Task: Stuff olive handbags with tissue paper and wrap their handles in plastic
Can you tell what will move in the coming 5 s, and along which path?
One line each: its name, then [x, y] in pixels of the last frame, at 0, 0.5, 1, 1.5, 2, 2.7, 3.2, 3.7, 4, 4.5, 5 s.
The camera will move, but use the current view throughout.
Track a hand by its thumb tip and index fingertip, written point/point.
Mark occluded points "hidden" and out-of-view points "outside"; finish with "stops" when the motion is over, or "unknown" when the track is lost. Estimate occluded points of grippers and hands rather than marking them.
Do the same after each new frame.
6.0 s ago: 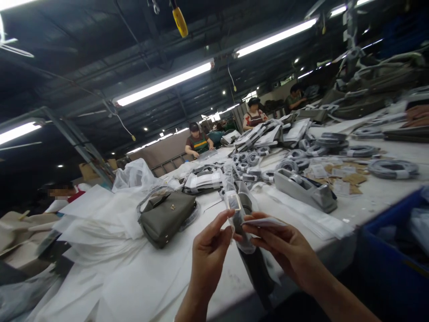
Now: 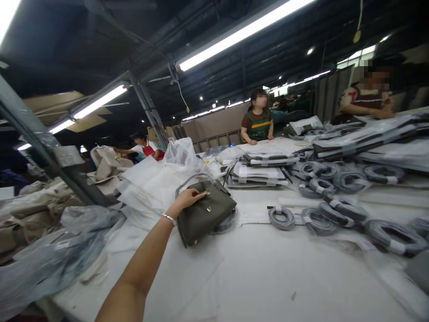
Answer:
olive handbag with gold clasp: [204, 213] [206, 214] [231, 237] [279, 282] [276, 281] outside outside outside outside outside outside

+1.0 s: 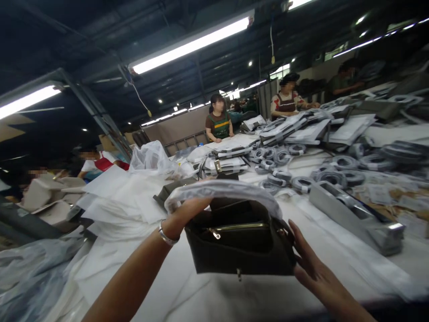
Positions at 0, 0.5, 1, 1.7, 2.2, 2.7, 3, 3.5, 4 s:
olive handbag with gold clasp: [212, 214] [247, 228] [246, 229] [258, 259] [259, 261] [261, 259] [257, 266] stops
right hand: [289, 256]/[293, 223] [299, 258]/[297, 234] [286, 248]/[279, 233] [277, 280]/[269, 281] [278, 277]/[272, 279] [274, 266]/[270, 270] [274, 257]/[273, 260] [258, 241]/[255, 244] [261, 231]/[260, 237]

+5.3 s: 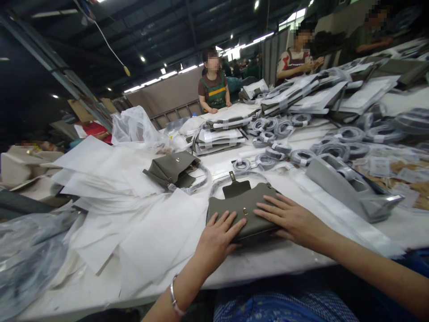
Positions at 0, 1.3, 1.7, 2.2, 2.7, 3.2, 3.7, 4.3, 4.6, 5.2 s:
white tissue sheet: hidden [163, 229] [161, 231] [203, 195] [237, 214] [241, 210] [245, 213] stops
left hand: [238, 242]/[245, 221] [259, 244]/[260, 228] [253, 243]/[254, 224] [248, 241]/[255, 226] [249, 244]/[258, 228] [248, 244]/[261, 230] [249, 247]/[261, 232] [262, 237]/[261, 233] [248, 226]/[247, 209] [247, 226]/[245, 215]
right hand: [274, 226]/[254, 212] [219, 192]/[214, 193] [187, 203]/[187, 194] [234, 180]/[234, 185] [257, 212]/[242, 201] [260, 233]/[241, 213] [263, 239]/[244, 223] [265, 237]/[247, 225] [268, 238]/[247, 217] [259, 224]/[247, 219]

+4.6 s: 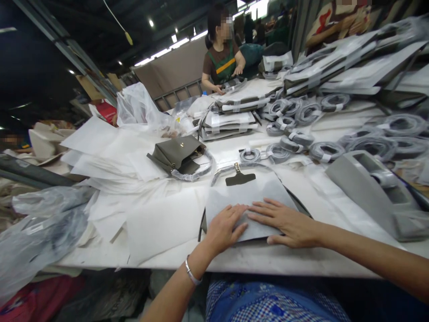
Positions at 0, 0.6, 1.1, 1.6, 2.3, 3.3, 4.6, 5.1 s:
olive handbag with gold clasp: [249, 210] [248, 207] [247, 210] [245, 208] [250, 209] [243, 197] [246, 205] [252, 210]
left hand: [247, 224]/[248, 207] [246, 224]/[245, 213] [247, 228]/[247, 210] [240, 229]/[244, 211] [239, 226]/[242, 207] [236, 201]/[231, 194] [235, 198]/[230, 200] [247, 222]/[245, 202]
right hand: [267, 241]/[248, 215] [260, 224]/[247, 216] [261, 230]/[245, 213] [263, 233]/[246, 214] [268, 228]/[254, 210] [257, 191]/[257, 190] [253, 189]/[261, 197] [254, 191]/[262, 197]

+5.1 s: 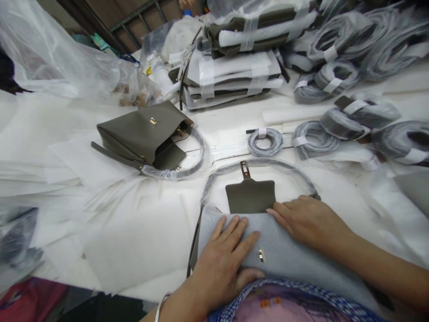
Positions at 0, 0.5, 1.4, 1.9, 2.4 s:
olive handbag with gold clasp: [268, 249] [274, 261] [262, 264] [269, 261] [262, 266]
white tissue sheet: [268, 250] [274, 261] [261, 263] [262, 269] [263, 274]
left hand: [262, 277]/[258, 235] [264, 296]/[264, 246] [265, 301]/[257, 258] unknown
right hand: [270, 212]/[280, 217] [268, 201]/[267, 194] [277, 272]/[256, 273] [266, 267]/[257, 270] [258, 263]/[259, 262]

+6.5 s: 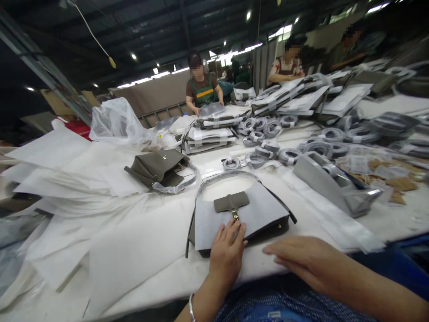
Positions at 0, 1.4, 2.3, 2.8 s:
olive handbag with gold clasp: [238, 216] [246, 211] [238, 206] [238, 206]
white tissue sheet: [238, 217] [247, 214] [252, 203] [252, 203]
left hand: [241, 238]/[244, 225] [248, 244]/[250, 226] unknown
right hand: [276, 260]/[261, 253] [238, 197]/[233, 195] [275, 136]/[277, 136] unknown

